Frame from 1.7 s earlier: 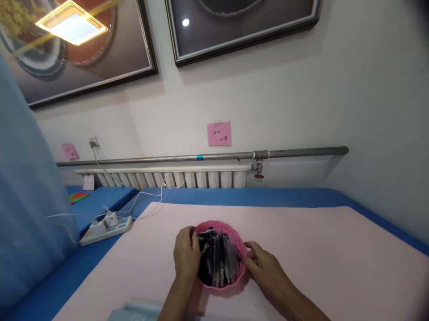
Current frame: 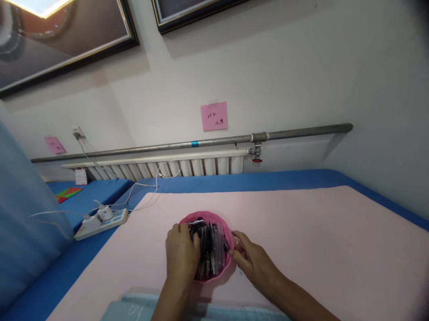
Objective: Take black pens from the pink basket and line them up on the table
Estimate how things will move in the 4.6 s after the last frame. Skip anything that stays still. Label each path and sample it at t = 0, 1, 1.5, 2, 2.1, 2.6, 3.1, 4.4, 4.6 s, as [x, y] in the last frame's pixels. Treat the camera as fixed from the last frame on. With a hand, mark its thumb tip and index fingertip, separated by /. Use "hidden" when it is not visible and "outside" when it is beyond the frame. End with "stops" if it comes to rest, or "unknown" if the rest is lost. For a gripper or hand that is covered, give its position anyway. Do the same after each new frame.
black pen with clear barrel: hidden hidden hidden [213, 225] [224, 231] [237, 233] [250, 217] [177, 216] [181, 219]
left hand: [193, 232]/[191, 231] [212, 241]/[209, 244] [211, 243]/[210, 246] [213, 235]/[213, 243] [220, 241]/[219, 250] [208, 238]/[211, 241] [223, 240]/[228, 236] [185, 217]/[186, 221] [191, 223]/[187, 231]
right hand: [232, 249]/[227, 234] [232, 249]/[226, 232] [232, 249]/[227, 228] [231, 240]/[227, 239] [229, 240]/[227, 247] [236, 229]/[242, 241] [264, 207]/[258, 213] [238, 238]/[233, 241] [238, 240]/[232, 244]

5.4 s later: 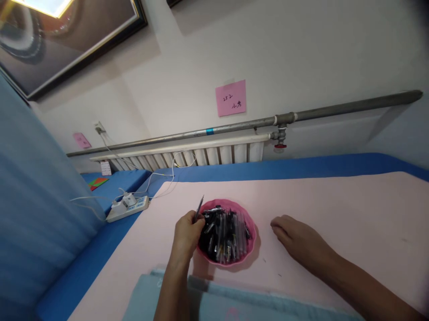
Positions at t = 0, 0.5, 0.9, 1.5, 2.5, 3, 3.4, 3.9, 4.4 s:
black pen with clear barrel: [198, 210] [218, 217] [217, 216] [243, 218] [244, 225] [243, 225] [243, 225] [243, 225] [240, 224]
left hand: [204, 219]/[206, 220] [215, 226]/[220, 220] [220, 221]/[222, 219] [251, 226]/[245, 230] [235, 213]/[233, 213] [238, 216]/[236, 215] [240, 216]/[236, 217] [240, 216]/[236, 218] [244, 215]/[238, 218]
right hand: [275, 225]/[273, 231] [276, 226]/[274, 233] [274, 224]/[269, 229] [262, 229]/[252, 225] [259, 232]/[250, 229] [262, 234]/[252, 230] [260, 229]/[257, 238] [258, 237]/[257, 238] [260, 237]/[257, 242]

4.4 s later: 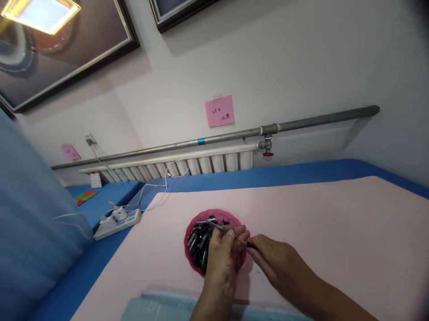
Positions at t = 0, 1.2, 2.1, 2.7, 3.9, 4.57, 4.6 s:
black pen with clear barrel: [231, 235] [241, 222] [228, 238] [227, 240] [252, 211] stops
left hand: [235, 226]/[230, 228] [206, 222]/[210, 218] [200, 217]/[197, 214] [211, 220]/[208, 217] [194, 221]/[194, 222] [197, 242]/[203, 240] [195, 241]/[201, 239]
right hand: [251, 247]/[249, 253] [250, 240]/[250, 247] [246, 254]/[250, 266] [246, 256]/[252, 269] [261, 226]/[260, 232] stops

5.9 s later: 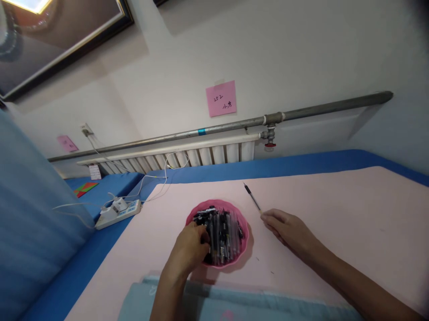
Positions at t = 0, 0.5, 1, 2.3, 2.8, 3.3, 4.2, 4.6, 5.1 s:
black pen with clear barrel: [255, 202] [255, 203] [255, 204] [249, 202] [228, 232] stops
left hand: [202, 245]/[209, 243] [202, 252]/[210, 246] [207, 252]/[212, 248] [205, 234]/[207, 233] [197, 210]/[195, 207] [210, 212]/[207, 210] [211, 210]/[210, 210] stops
right hand: [261, 215]/[263, 224] [261, 215]/[263, 224] [262, 216]/[264, 224] [259, 217]/[258, 224] [243, 245]/[242, 254] [243, 245]/[242, 254] [241, 243]/[243, 257] stops

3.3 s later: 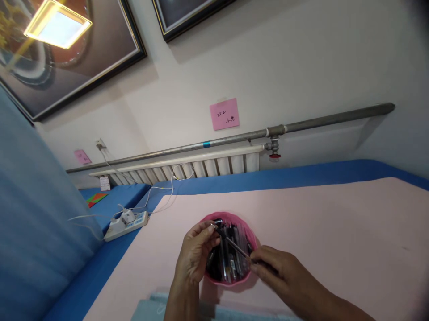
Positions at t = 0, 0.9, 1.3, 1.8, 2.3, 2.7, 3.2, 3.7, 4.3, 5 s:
black pen with clear barrel: [237, 247] [236, 246] [236, 245] [236, 244] [236, 244] [236, 245] [236, 245] [236, 249] [252, 222] [238, 245]
left hand: [217, 225]/[214, 223] [218, 223]/[217, 223] [218, 222]/[216, 222] [218, 222]/[216, 223] [217, 221]/[218, 222] [218, 221]/[219, 221] [217, 220]/[217, 222] [216, 222]/[215, 222] [208, 237]/[209, 234] [203, 222]/[199, 223]
right hand: [252, 262]/[251, 272] [250, 259]/[252, 275] [250, 258]/[254, 277] [250, 257]/[255, 275] [249, 257]/[255, 275] [248, 256]/[257, 275] [247, 258]/[256, 275] [249, 260]/[261, 275] [264, 234]/[268, 243] [252, 256]/[252, 265]

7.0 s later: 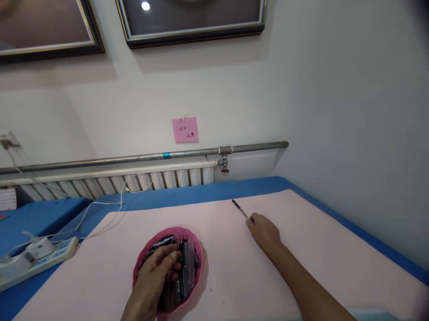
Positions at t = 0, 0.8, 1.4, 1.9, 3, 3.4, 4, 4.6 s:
black pen with clear barrel: hidden hidden hidden hidden [186, 253] [175, 251] [176, 255] [197, 239]
left hand: [177, 250]/[176, 245] [159, 251]/[162, 253] [158, 259]/[160, 258] [163, 261]/[166, 261] [187, 251]/[184, 261] [150, 235]/[152, 234] [164, 239]/[169, 239] [160, 247]/[161, 250]
right hand: [250, 219]/[250, 224] [220, 245]/[223, 255] [220, 247]/[224, 257] [220, 247]/[223, 256] [195, 274]/[189, 271] [199, 273]/[190, 277] [198, 273]/[190, 277] [198, 254]/[194, 253]

